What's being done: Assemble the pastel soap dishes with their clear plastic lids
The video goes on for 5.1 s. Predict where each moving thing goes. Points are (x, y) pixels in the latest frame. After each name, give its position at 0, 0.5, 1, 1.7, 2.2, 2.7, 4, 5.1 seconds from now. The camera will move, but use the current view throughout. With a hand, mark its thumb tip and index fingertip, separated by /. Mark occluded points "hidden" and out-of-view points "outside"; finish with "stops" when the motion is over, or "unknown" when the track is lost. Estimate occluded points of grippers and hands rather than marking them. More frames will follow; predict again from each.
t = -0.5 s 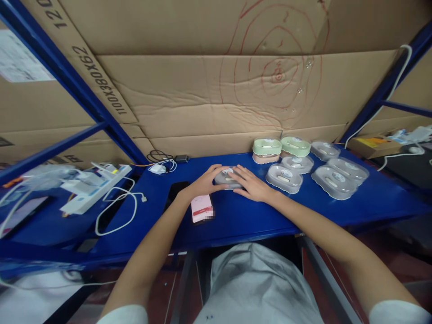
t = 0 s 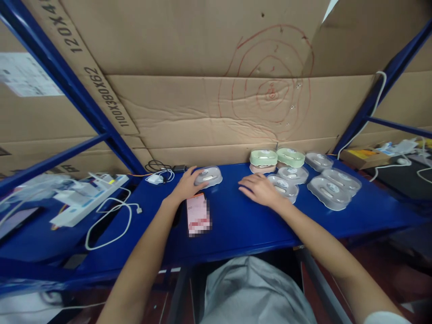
lavender soap dish insert: (208, 178) (202, 181) (205, 178) (202, 173) (196, 172) (192, 173) stops
lavender soap dish insert: (283, 188) (260, 193) (243, 197) (232, 177) (234, 180) stops
green soap dish insert: (263, 157) (263, 157) (263, 157) (263, 157) (258, 157) (231, 169) (217, 168) (218, 165)
cream soap dish base: hidden hidden hidden hidden hidden hidden (216, 177) (218, 193)
cream soap dish base: (211, 184) (196, 188) (200, 181) stops
clear plastic lid: (208, 175) (202, 177) (193, 173) stops
clear plastic lid: (283, 184) (261, 189) (230, 168) (230, 168) (230, 168) hidden hidden hidden
left hand: (208, 183)/(205, 171) (201, 180)/(200, 171) (207, 182)/(206, 177) (204, 178)/(206, 175) (208, 179)/(210, 178) (223, 182)/(214, 164) (216, 180)/(209, 162) (213, 183)/(216, 177)
right hand: (242, 188)/(238, 182) (263, 199)/(259, 183) (236, 192)/(233, 188) (238, 188)/(231, 185) (259, 162)/(258, 148) (236, 175)/(232, 163) (222, 173)/(218, 172) (261, 172)/(258, 163)

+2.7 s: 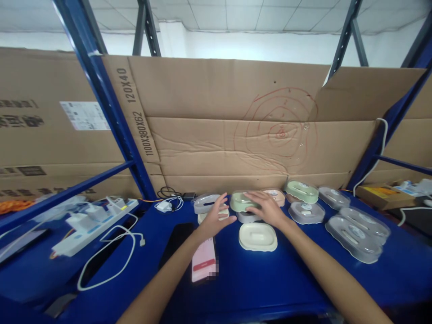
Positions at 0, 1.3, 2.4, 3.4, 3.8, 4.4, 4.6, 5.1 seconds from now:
green soap dish insert: (243, 202) (230, 200) (229, 195) stops
pink soap dish insert: (274, 197) (274, 197) (271, 198) (269, 204) (266, 200) (246, 202) stops
lavender soap dish insert: (306, 212) (306, 212) (306, 212) (306, 212) (306, 212) (306, 212) (310, 213) (292, 212)
cream soap dish base: hidden (227, 209) (227, 228) (226, 227) (226, 227) (235, 231) (231, 234) (231, 234)
clear plastic lid: (306, 209) (306, 209) (306, 209) (306, 209) (306, 209) (306, 209) (303, 209) (291, 209)
left hand: (234, 216)/(226, 194) (227, 213)/(221, 192) (223, 215)/(226, 209) (216, 210)/(218, 207) (224, 215)/(222, 215) (234, 231)/(237, 224) (235, 229)/(238, 224) (232, 226)/(237, 222)
right hand: (248, 208)/(244, 194) (234, 205)/(229, 203) (273, 206)/(269, 196) (268, 208)/(265, 204) (270, 201)/(268, 198) (276, 202)/(271, 194) (289, 202)/(290, 198) (290, 221)/(283, 200)

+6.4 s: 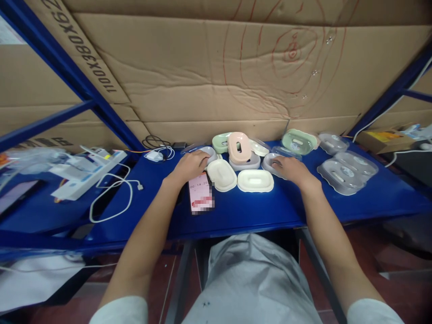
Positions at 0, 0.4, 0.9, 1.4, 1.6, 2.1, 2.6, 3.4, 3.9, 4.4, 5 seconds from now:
lavender soap dish insert: (205, 156) (205, 155) (204, 156) (203, 155) (203, 155) (203, 155) (188, 158) stops
lavender soap dish insert: (275, 164) (273, 164) (258, 149) (264, 139) stops
green soap dish insert: (299, 141) (299, 141) (299, 141) (299, 141) (294, 139) (296, 138) (256, 144) (237, 153) (236, 155) (228, 152) (233, 157)
clear plastic lid: (298, 141) (298, 141) (298, 141) (297, 139) (296, 138) (296, 137) (259, 144) (241, 148) (276, 139) (285, 145) (285, 145)
left hand: (207, 160)/(211, 158) (209, 161)/(212, 158) (204, 160)/(212, 157) (203, 159)/(213, 156) (205, 160)/(214, 158) (212, 162)/(217, 160) (229, 163)/(230, 145) (233, 160)/(226, 142) (235, 160)/(226, 147) (227, 154)/(219, 142) (236, 171)/(225, 143)
right hand: (273, 165)/(273, 161) (271, 167)/(270, 162) (262, 155)/(254, 151) (285, 147)/(287, 138) (292, 142)/(301, 129) (293, 143)/(305, 131) (271, 140)/(267, 134) (248, 168)/(249, 142) (270, 144)/(289, 132) (255, 159)/(253, 143) (239, 177)/(235, 155)

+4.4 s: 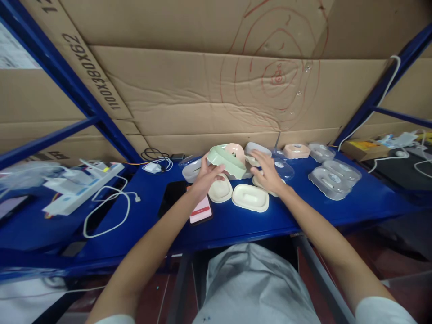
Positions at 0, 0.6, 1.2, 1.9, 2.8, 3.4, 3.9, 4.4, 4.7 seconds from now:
green soap dish insert: (226, 162) (231, 166) (252, 153) (251, 159) (253, 167) stops
lavender soap dish insert: (329, 183) (329, 183) (329, 183) (329, 183) hidden (300, 168) (302, 167) stops
clear plastic lid: (331, 179) (331, 179) (331, 179) (331, 179) hidden (295, 158) (287, 174) stops
left hand: (225, 164)/(217, 153) (233, 179)/(222, 154) (220, 163)/(202, 147) (213, 166)/(199, 155) (217, 171)/(214, 157) (210, 169)/(208, 160) (212, 171)/(210, 160) (213, 175)/(210, 159) (214, 175)/(211, 159)
right hand: (250, 168)/(248, 154) (237, 186)/(233, 165) (250, 168)/(258, 147) (252, 169)/(251, 160) unknown

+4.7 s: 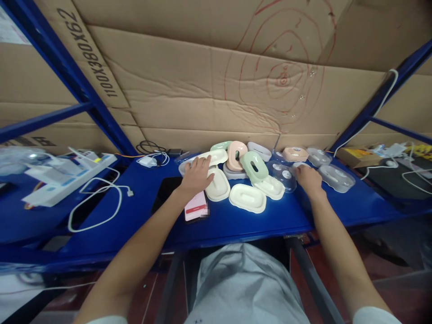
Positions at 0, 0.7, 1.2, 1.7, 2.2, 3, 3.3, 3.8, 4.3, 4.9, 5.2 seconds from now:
lavender soap dish insert: (302, 171) (274, 151) (275, 145) stops
pink soap dish insert: (295, 154) (295, 154) (292, 154) (296, 154) (246, 142) (210, 149) (199, 149) (227, 121) (245, 140) (253, 139) (253, 139)
cream soap dish base: hidden hidden hidden hidden hidden hidden hidden (197, 145) (198, 152) (200, 151) (204, 152)
left hand: (212, 173)/(210, 157) (212, 173)/(210, 157) (212, 173)/(210, 158) (212, 174)/(211, 158) (226, 167)/(209, 141) (208, 151)/(198, 142) (202, 148)/(199, 140) (194, 144)/(185, 139) (200, 154)/(185, 148) (202, 157)/(187, 144) (208, 159)/(203, 146)
right hand: (296, 168)/(297, 169) (278, 157)/(275, 151) (296, 156)/(292, 147) (293, 157)/(297, 150) (253, 153)/(254, 136) (226, 144)/(217, 136) (210, 156)/(210, 158) (236, 131)/(236, 135) (250, 135)/(246, 132) (317, 177)/(324, 168) (317, 177)/(329, 166)

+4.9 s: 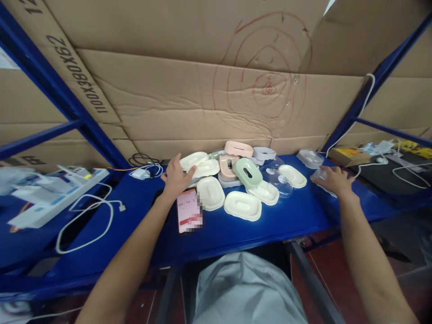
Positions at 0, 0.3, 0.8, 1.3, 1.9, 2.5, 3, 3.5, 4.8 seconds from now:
lavender soap dish insert: (327, 180) (324, 179) (220, 166) (183, 156) (169, 156) (186, 155) (207, 140) (208, 153) (209, 152)
cream soap dish base: (207, 168) (207, 168) (207, 168) (207, 168) (207, 168) (207, 168) (207, 168) (207, 168) (213, 183)
cream soap dish base: (193, 161) (197, 161) (177, 164) stops
cream soap dish base: hidden hidden hidden hidden hidden hidden (186, 158) (187, 159) (225, 142)
clear plastic lid: (325, 176) (323, 176) (222, 161) (179, 151) (209, 156) hidden hidden hidden hidden
left hand: (195, 167)/(180, 155) (201, 169)/(195, 156) (226, 182)/(207, 154) (186, 156)/(174, 154) (167, 151)/(159, 157) (189, 159)/(176, 154) (189, 158)/(170, 154) (190, 158)/(170, 156) (215, 197)/(214, 197)
right hand: (311, 179)/(318, 169) (311, 178)/(321, 168) (216, 171)/(218, 149) (187, 161)/(186, 145) (209, 161)/(205, 149) (192, 160)/(187, 159) (210, 146)/(206, 147) (205, 152)/(201, 147) (232, 149)/(228, 145)

